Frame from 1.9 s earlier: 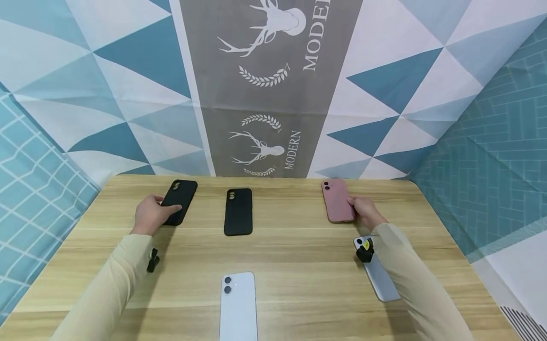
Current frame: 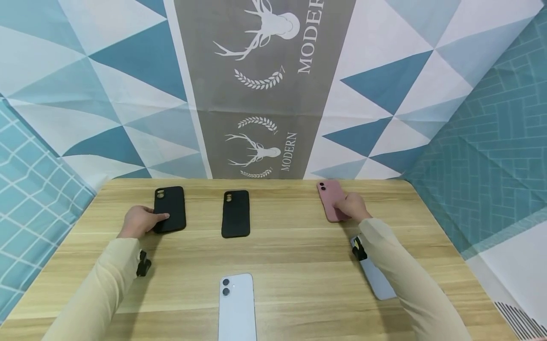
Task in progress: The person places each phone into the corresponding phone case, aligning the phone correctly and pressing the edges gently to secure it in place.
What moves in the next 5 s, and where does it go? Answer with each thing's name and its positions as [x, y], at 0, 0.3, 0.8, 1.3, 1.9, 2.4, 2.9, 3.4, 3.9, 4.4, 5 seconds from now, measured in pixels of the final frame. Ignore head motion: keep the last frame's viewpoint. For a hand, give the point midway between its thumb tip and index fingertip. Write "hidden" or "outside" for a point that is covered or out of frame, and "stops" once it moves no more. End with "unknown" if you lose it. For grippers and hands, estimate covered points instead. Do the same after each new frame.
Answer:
black phone case: [170, 208] [170, 209] [170, 209] [170, 210] [170, 210] [171, 210] [171, 210] [171, 211] [182, 209] [200, 211] [221, 220]
white smartphone: [374, 270] [374, 270] [374, 270] [374, 270] [376, 266] [378, 264] [374, 263] [375, 259] [368, 253] [365, 249] [360, 246]
left hand: [155, 221] [155, 221] [155, 220] [155, 220] [156, 222] [153, 219] [151, 218] [150, 217] [162, 215] [180, 217] [202, 225]
right hand: [336, 207] [338, 209] [353, 217] [364, 239] [367, 255] [369, 255] [366, 245] [374, 239] [370, 234] [367, 231] [362, 228]

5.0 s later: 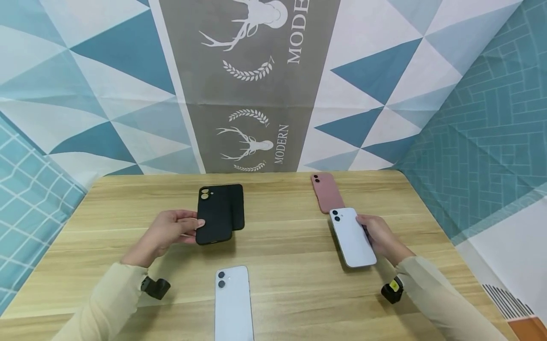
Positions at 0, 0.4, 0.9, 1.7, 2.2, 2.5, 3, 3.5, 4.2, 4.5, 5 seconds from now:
black phone case: [215, 215] [226, 219] [236, 222] [251, 224] [257, 226] [261, 226] [266, 226] [272, 227] [278, 228] stops
white smartphone: [353, 237] [348, 235] [342, 234] [333, 232] [325, 232] [319, 230] [312, 230] [309, 229] [303, 229] stops
left hand: [195, 220] [208, 224] [219, 227] [233, 229] [239, 230] [242, 231] [248, 231] [255, 233] [261, 233] stops
right hand: [354, 219] [349, 217] [341, 217] [331, 214] [324, 213] [319, 212] [311, 211] [310, 211] [302, 211] [298, 211] [292, 210]

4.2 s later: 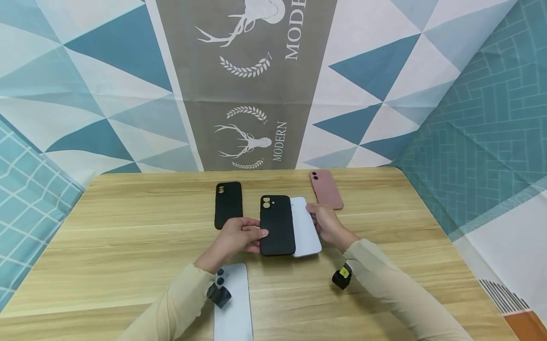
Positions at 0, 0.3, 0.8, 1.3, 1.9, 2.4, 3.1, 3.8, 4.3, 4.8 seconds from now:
black phone case: [277, 225] [278, 225] [279, 225] [279, 225] [281, 227] [281, 227] [282, 227] [281, 227] [284, 230] [284, 242]
white smartphone: [302, 226] [300, 226] [299, 227] [299, 227] [299, 232] [300, 234] [299, 237] [281, 227] [284, 230] [284, 242]
left hand: [260, 230] [261, 231] [262, 231] [262, 231] [264, 233] [264, 234] [266, 235] [265, 236] [260, 224] [257, 219]
right hand: [300, 209] [297, 209] [291, 208] [289, 209] [287, 211] [287, 212] [289, 212] [276, 210] [276, 212] [268, 226]

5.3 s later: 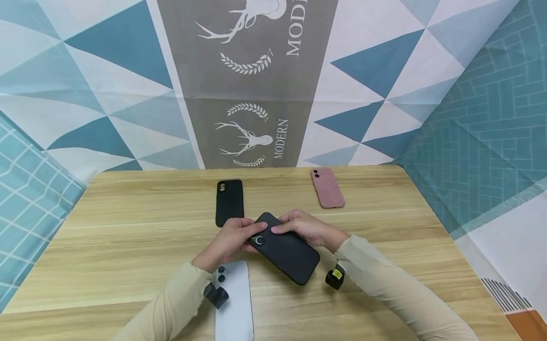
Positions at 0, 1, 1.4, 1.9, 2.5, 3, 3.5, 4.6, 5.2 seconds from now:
black phone case: [284, 248] [267, 220] [262, 212] [261, 211] [262, 213] [262, 208] [258, 206] [267, 224] [281, 241]
white smartphone: [284, 248] [267, 220] [262, 212] [261, 211] [262, 213] [262, 208] [258, 206] [267, 224] [281, 241]
left hand: [261, 228] [236, 215] [231, 211] [230, 211] [230, 211] [253, 219] [252, 220] [252, 231] [266, 245]
right hand: [265, 233] [283, 225] [283, 234] [283, 228] [282, 217] [284, 213] [276, 219] [277, 211] [274, 212]

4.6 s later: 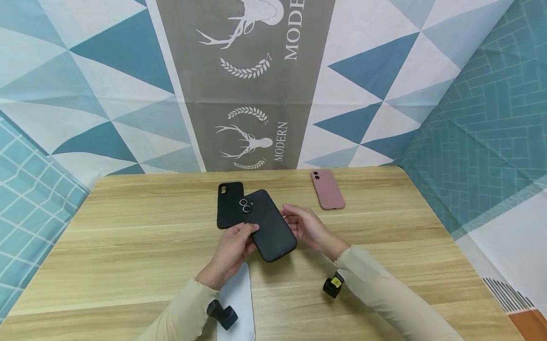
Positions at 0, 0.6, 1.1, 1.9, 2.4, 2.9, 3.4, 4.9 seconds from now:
black phone case: [268, 224] [281, 242] [280, 240] [280, 221] [280, 212] [276, 205] [274, 206] [256, 207]
white smartphone: [268, 224] [281, 242] [280, 240] [280, 221] [280, 212] [276, 205] [274, 206] [256, 207]
left hand: [252, 232] [266, 245] [267, 242] [264, 236] [261, 236] [260, 231] [255, 226] [275, 216]
right hand: [277, 212] [274, 213] [280, 210] [293, 200] [297, 199] [294, 201] [293, 204] [282, 209]

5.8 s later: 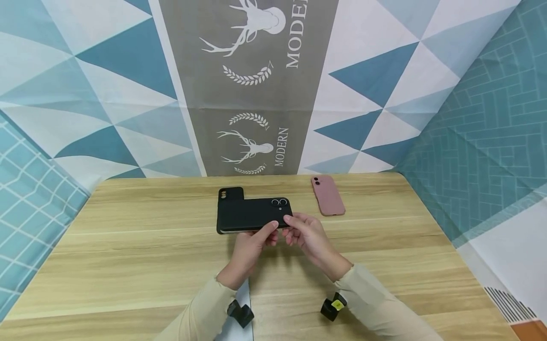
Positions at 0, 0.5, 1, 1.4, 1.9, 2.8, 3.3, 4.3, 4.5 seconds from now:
black phone case: [255, 214] [254, 215] [256, 214] [268, 211] [273, 210] [281, 213] stops
white smartphone: [255, 214] [254, 215] [256, 214] [268, 211] [273, 210] [281, 213] stops
left hand: [272, 226] [272, 229] [273, 229] [251, 224] [247, 226] [253, 229] [255, 231] [261, 235] [261, 235]
right hand: [279, 220] [280, 220] [282, 219] [295, 214] [293, 211] [269, 224] [272, 223] [266, 230] [266, 230]

